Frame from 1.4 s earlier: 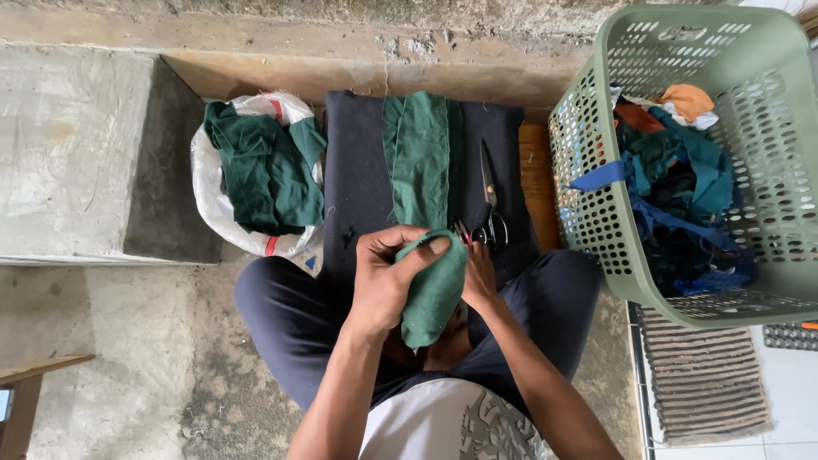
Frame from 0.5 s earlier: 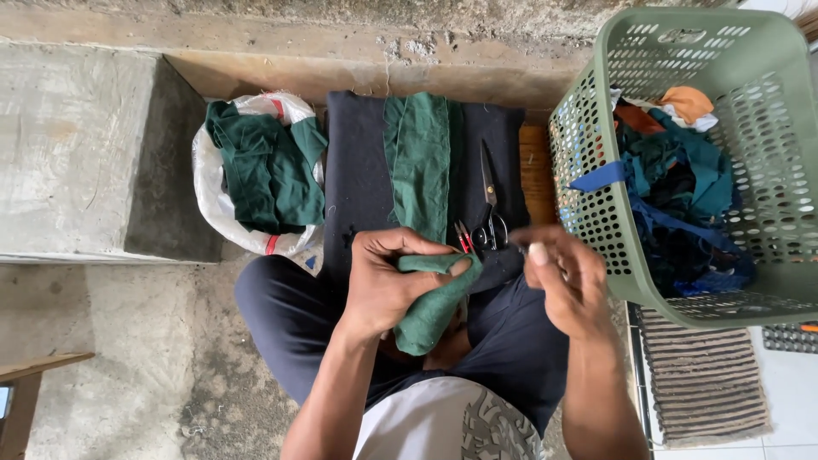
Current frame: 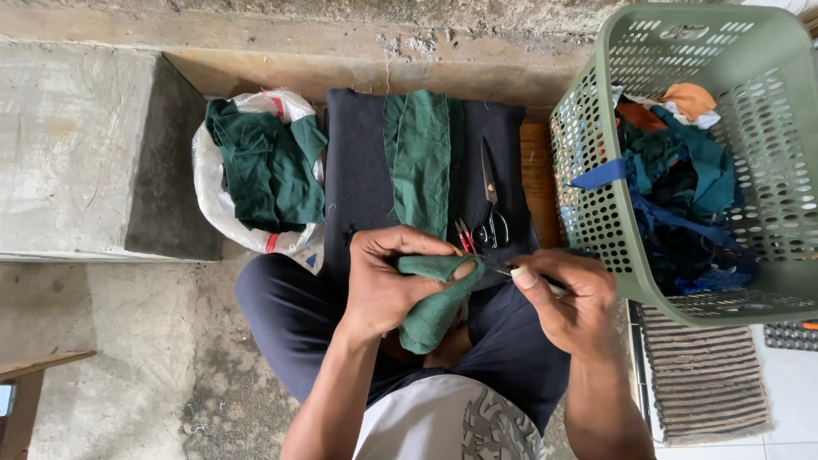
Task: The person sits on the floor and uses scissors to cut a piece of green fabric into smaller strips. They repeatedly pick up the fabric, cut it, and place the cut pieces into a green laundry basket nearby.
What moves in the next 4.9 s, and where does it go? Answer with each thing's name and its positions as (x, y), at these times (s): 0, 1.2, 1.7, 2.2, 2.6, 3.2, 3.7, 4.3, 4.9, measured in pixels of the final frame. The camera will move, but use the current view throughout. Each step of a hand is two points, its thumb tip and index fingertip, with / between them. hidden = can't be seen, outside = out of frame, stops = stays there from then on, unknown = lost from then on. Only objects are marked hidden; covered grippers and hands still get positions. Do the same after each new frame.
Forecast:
tapered green fabric piece: (435, 302) (446, 301) (447, 301) (446, 301) (446, 301) (446, 299) (416, 302) stops
black and white thread snips: (527, 275) (528, 276) (528, 275) (527, 276) (527, 275) (529, 262) (527, 249) (519, 249) (513, 245)
left hand: (468, 278)/(450, 251) (481, 274)/(459, 237) (479, 273)/(458, 237) (481, 273)/(459, 238) (480, 273)/(458, 239) (478, 273)/(457, 237) (439, 266)/(426, 248) stops
right hand: (513, 266)/(508, 270) (520, 260)/(508, 271) (520, 260)/(507, 275) (521, 262)/(508, 275) (521, 259)/(512, 283) (526, 259)/(507, 269) (541, 242)/(513, 265) (526, 240)/(506, 259) (521, 239)/(502, 258)

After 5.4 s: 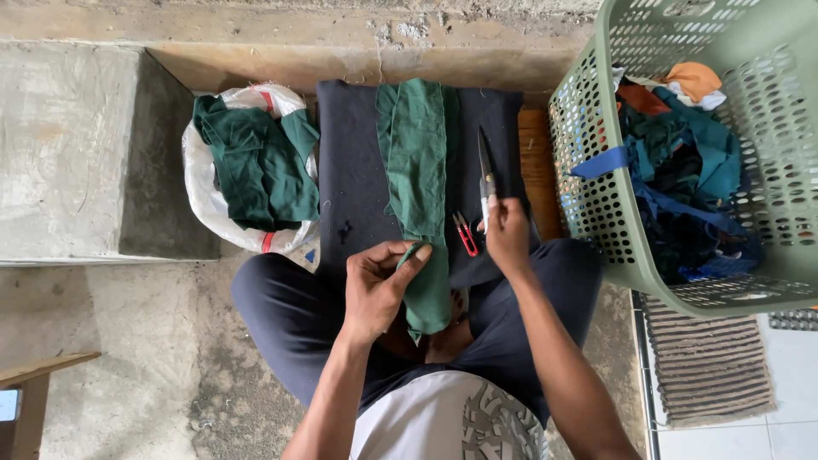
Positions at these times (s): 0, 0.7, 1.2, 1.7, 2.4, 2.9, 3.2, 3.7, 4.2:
tapered green fabric piece: (428, 289) (435, 255) (425, 185) (440, 117) (453, 165) (431, 157) (426, 175) (432, 143) (424, 158)
black and white thread snips: (487, 204) (470, 229) (460, 242) stops
left hand: (429, 251)/(428, 249) (410, 233)/(424, 246) (382, 162)/(389, 190) (390, 97)/(400, 126) (459, 136)/(449, 145) (406, 84)/(406, 77) (351, 161)/(347, 159) (405, 230)/(398, 231) (414, 226)/(413, 238)
right hand: (492, 198)/(490, 205) (491, 208)/(431, 235) (451, 158)/(445, 162) (477, 91)/(469, 94) (459, 138)/(462, 138) (466, 233)/(461, 220) (507, 187)/(517, 179) (445, 42)/(457, 46) (421, 61)/(424, 67)

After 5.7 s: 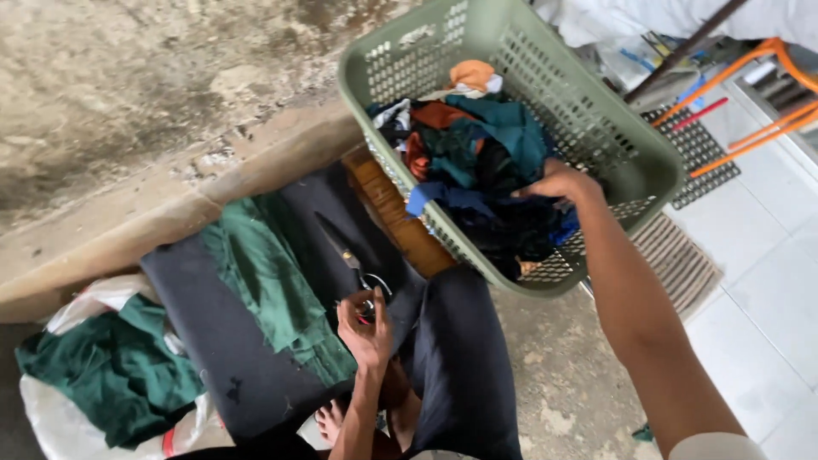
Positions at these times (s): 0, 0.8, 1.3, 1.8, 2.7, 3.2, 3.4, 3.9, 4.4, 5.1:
green fabric scrap with long tail: hidden hidden hidden hidden (548, 101) (527, 96) (542, 23) outside outside (309, 17)
bunch of blue and teal fabric scraps: (505, 192) (568, 109) (523, 141) (524, 127) (510, 136) stops
dark navy fabric scrap: hidden hidden hidden hidden hidden hidden hidden (557, 140) (543, 158) (434, 204)
left hand: (378, 291)/(370, 297) (437, 207)/(427, 205) (483, 203)/(477, 189) (486, 184)/(487, 159) (534, 160)/(522, 129) (531, 93)/(538, 100) (557, 24)/(573, 16) outside outside (324, 14)/outside
right hand: (503, 191)/(538, 162) (614, 61)/(611, 83) (562, 122)/(568, 114) (508, 185)/(516, 130) (576, 81)/(567, 79) (565, 110)/(558, 109) (534, 127)/(520, 125) (540, 146)/(533, 160) (570, 161)/(571, 160) (443, 208)/(441, 166)

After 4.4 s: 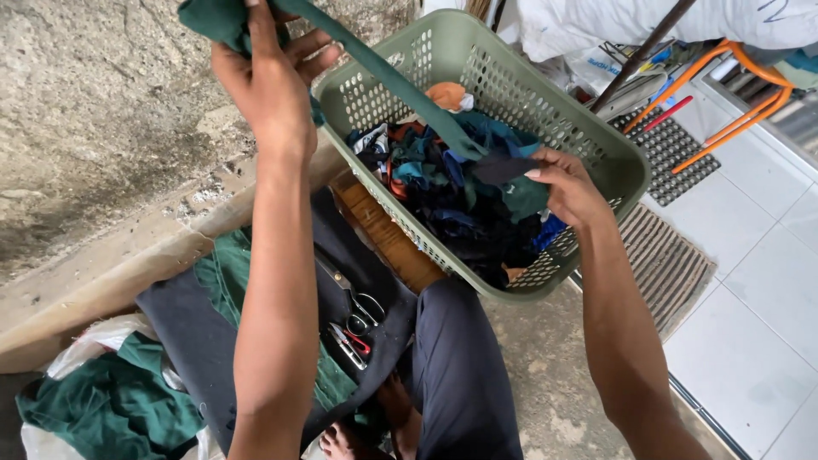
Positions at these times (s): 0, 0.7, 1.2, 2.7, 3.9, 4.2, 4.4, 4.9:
green fabric scrap with long tail: (262, 20) (248, 68) (72, 91) (150, 346) (200, 401) (205, 438) (195, 439) (145, 448)
dark navy fabric scrap: (505, 170) (406, 222) (458, 208) hidden hidden hidden hidden hidden
left hand: (264, 8)/(273, 6) (259, 65)/(278, 49) (61, 82)/(66, 43) outside (172, 414)/(190, 426) (166, 426)/outside (137, 430)/outside outside
right hand: (530, 170)/(530, 170) (414, 226)/(410, 186) (483, 200)/(483, 202) (239, 332)/(248, 346) (264, 344)/(254, 362) (266, 396)/(233, 383) (257, 406)/(254, 398) (283, 378)/(277, 379)

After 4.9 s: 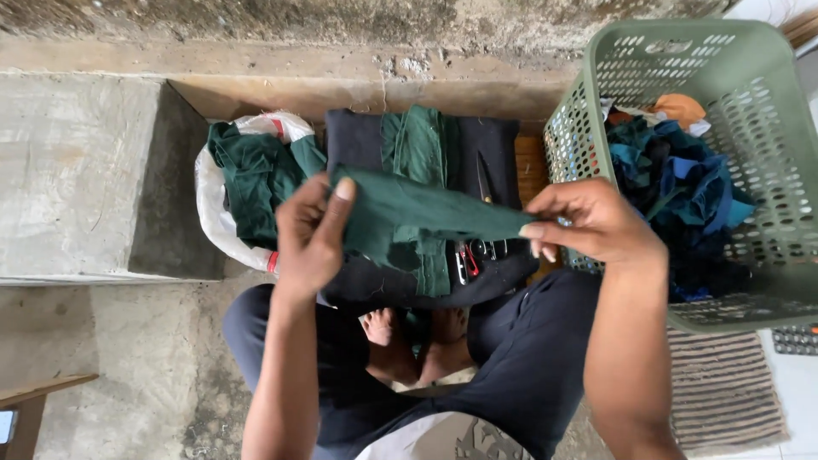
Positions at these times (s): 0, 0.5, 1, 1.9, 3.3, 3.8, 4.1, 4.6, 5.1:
green fabric scrap with long tail: (403, 215) (315, 197) (384, 190) (410, 200) (426, 227) (426, 228) (418, 253) (405, 283) (418, 271)
left hand: (350, 187)/(361, 204) (248, 175)/(263, 195) (341, 176)/(359, 180) (364, 151)/(375, 135) (403, 227)/(405, 192) (394, 231)/(402, 189) (400, 261)/(411, 218) (391, 282)/(406, 238) (384, 280)/(390, 233)
right hand: (527, 237)/(524, 234) (583, 245)/(575, 225) (557, 163)/(561, 154) (426, 268)/(442, 193) (436, 304)/(436, 301) (441, 303)/(431, 296) (448, 235)/(433, 235) (428, 251)/(406, 283) (444, 245)/(443, 244)

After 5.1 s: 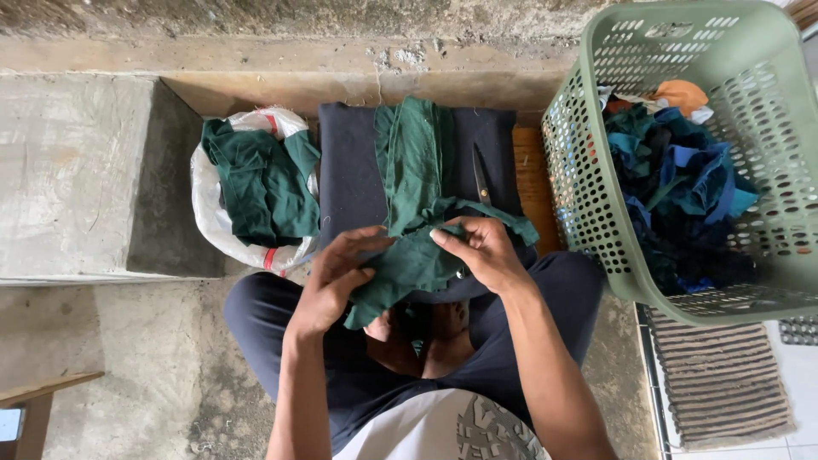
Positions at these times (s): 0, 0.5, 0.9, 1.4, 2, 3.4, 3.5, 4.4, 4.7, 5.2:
green fabric scrap with long tail: (409, 266) (427, 259) (412, 253) (430, 250) (437, 252) (426, 243) (427, 244) (390, 226) (384, 212) (406, 237)
left hand: (374, 275)/(380, 228) (420, 257)/(414, 262) (394, 227)/(394, 242) (410, 247)/(401, 215) (423, 242)/(416, 235) (434, 250)/(412, 205) (436, 253)/(415, 203) (412, 242)/(383, 183) (406, 232)/(372, 167) (425, 254)/(401, 180)
right hand: (435, 239)/(434, 238) (437, 242)/(438, 244) (440, 259)/(446, 263) (457, 250)/(455, 254) (467, 217)/(462, 215) (447, 218)/(448, 199) (436, 232)/(436, 217) (470, 283)/(470, 279) (480, 272)/(481, 263) (474, 233)/(489, 240)

